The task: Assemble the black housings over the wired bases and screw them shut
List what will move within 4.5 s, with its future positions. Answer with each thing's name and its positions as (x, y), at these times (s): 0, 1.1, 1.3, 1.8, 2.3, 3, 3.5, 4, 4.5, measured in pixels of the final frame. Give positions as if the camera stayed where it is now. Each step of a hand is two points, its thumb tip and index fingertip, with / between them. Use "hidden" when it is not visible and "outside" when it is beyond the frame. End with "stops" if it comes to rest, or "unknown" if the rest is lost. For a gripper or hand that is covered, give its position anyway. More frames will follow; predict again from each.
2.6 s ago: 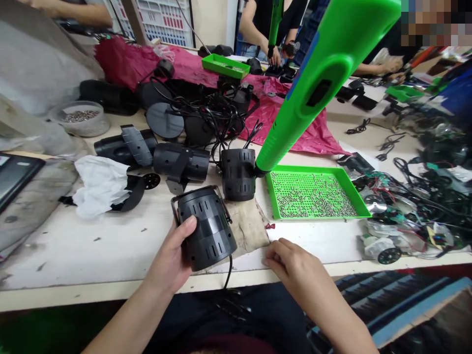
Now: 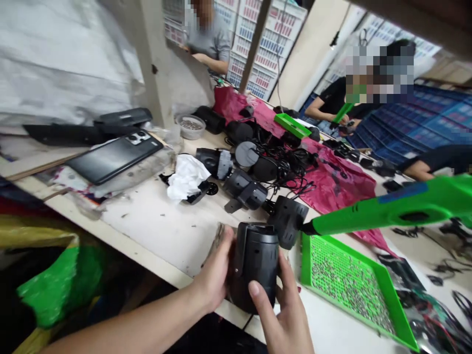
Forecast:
black housing cover with bracket: (258, 264) (261, 261) (280, 263) (305, 285) (286, 295) (281, 284) (288, 286) stops
black wired base with cord: (237, 280) (240, 268) (248, 253) (241, 252) (231, 246) (234, 249) stops

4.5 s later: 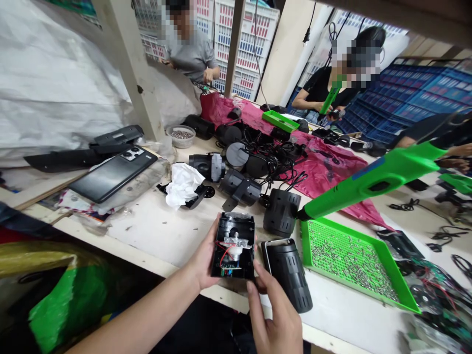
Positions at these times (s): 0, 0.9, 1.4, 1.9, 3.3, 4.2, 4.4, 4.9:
black wired base with cord: (235, 247) (241, 257) (236, 255) (236, 254) (243, 257) (248, 258) (248, 260) (247, 262)
crumpled white tissue: (183, 184) (183, 184) (183, 184) (178, 183) (249, 240) (253, 241) (278, 233) (252, 216)
left hand: (223, 216)/(253, 226) (231, 217)/(243, 220) (215, 235)/(215, 214) (181, 190)/(181, 185) (247, 279)/(230, 217) (244, 277)/(235, 221) (244, 277)/(236, 222) (243, 275)/(242, 225)
right hand: (252, 287)/(253, 264) (255, 281)/(256, 269) (255, 275)/(255, 262) unknown

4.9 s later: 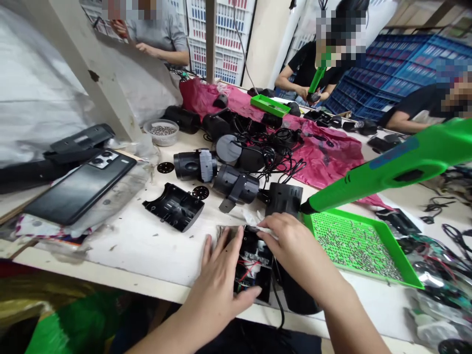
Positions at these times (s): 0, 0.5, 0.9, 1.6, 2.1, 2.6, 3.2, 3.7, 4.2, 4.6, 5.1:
black housing cover with bracket: (296, 291) (296, 291) (296, 291) (296, 291) (296, 291) (296, 291) (296, 270) (307, 264) (309, 263) (310, 263) (313, 263)
black wired base with cord: (254, 265) (256, 273) (255, 264) (250, 251) (250, 247) (251, 253) (250, 253) (254, 254) (256, 255) (258, 255) (252, 253)
crumpled white tissue: (254, 216) (154, 191) (178, 194) stops
left hand: (251, 282)/(245, 230) (256, 288)/(247, 240) (258, 285)/(243, 231) (238, 270)/(247, 256) (235, 266)/(237, 238) (234, 258)/(232, 231) (248, 275)/(243, 233) (251, 279)/(245, 238) (253, 278)/(240, 234) (254, 279)/(243, 231) (257, 283)/(239, 225)
right hand: (264, 231)/(260, 230) (173, 198)/(168, 197) (247, 211)/(238, 200) (276, 281)/(273, 274) (254, 260)/(245, 259) (275, 275)/(270, 266) (297, 282)/(305, 252) (309, 277)/(314, 249) (271, 253)/(269, 257) (270, 250)/(270, 259) (262, 252)/(266, 260)

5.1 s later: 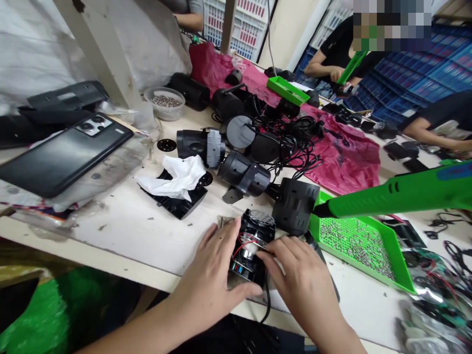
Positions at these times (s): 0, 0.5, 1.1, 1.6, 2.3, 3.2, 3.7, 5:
left hand: (256, 283)/(244, 220) (256, 278)/(247, 220) (255, 279)/(245, 219) (257, 280)/(246, 219) (259, 279)/(248, 221) (259, 284)/(245, 220) (240, 270)/(245, 239) (239, 220)/(263, 239)
right hand: (265, 252)/(267, 260) (268, 256)/(273, 269) (265, 251)/(270, 263) (266, 249)/(269, 263) (269, 250)/(267, 257) (282, 322)/(277, 324) (264, 328)/(257, 337) (268, 261)/(265, 265)

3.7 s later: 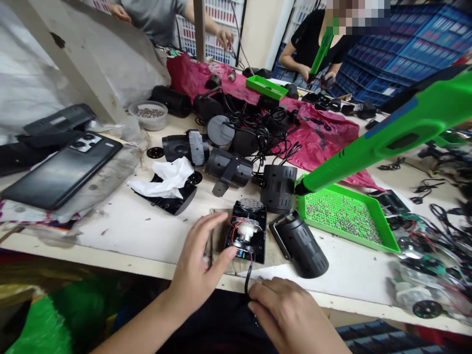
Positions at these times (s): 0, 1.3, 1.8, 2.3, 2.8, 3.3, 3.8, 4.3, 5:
black wired base with cord: (246, 232) (240, 238) (243, 239) (242, 240) (241, 238) (241, 236) (240, 235) (246, 244) (241, 232)
left hand: (230, 249)/(230, 220) (227, 207)/(252, 221) (231, 207)/(254, 219) (226, 204)/(256, 221) (225, 206)/(250, 218) (226, 207)/(249, 216) (227, 207)/(249, 216) (238, 209)/(251, 215) (253, 258)/(233, 206)
right hand: (259, 296)/(253, 304) (255, 237)/(254, 242) (260, 241)/(258, 246) (260, 236)/(267, 246) (254, 235)/(259, 243) (256, 234)/(257, 240) (258, 233)/(260, 243) (261, 236)/(265, 247) (249, 231)/(259, 241)

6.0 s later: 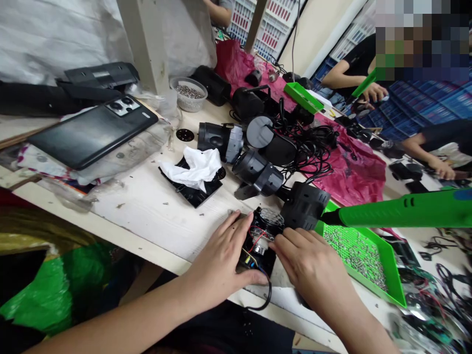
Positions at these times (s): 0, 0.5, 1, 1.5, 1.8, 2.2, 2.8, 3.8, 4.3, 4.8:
left hand: (269, 279)/(257, 214) (270, 278)/(257, 214) (269, 278)/(256, 216) (268, 279)/(255, 216) (268, 279)/(256, 217) (264, 274)/(257, 215) (261, 267)/(256, 216) (253, 252)/(255, 217) (251, 247)/(258, 222) (245, 241)/(253, 217)
right hand: (273, 243)/(279, 256) (275, 241)/(278, 253) (273, 244)/(279, 253) (280, 248)/(282, 255) (275, 249)/(277, 256) (275, 245)/(276, 258) (311, 254)/(301, 250) (282, 249)/(276, 250) (282, 251)/(278, 255) (281, 246)/(275, 252)

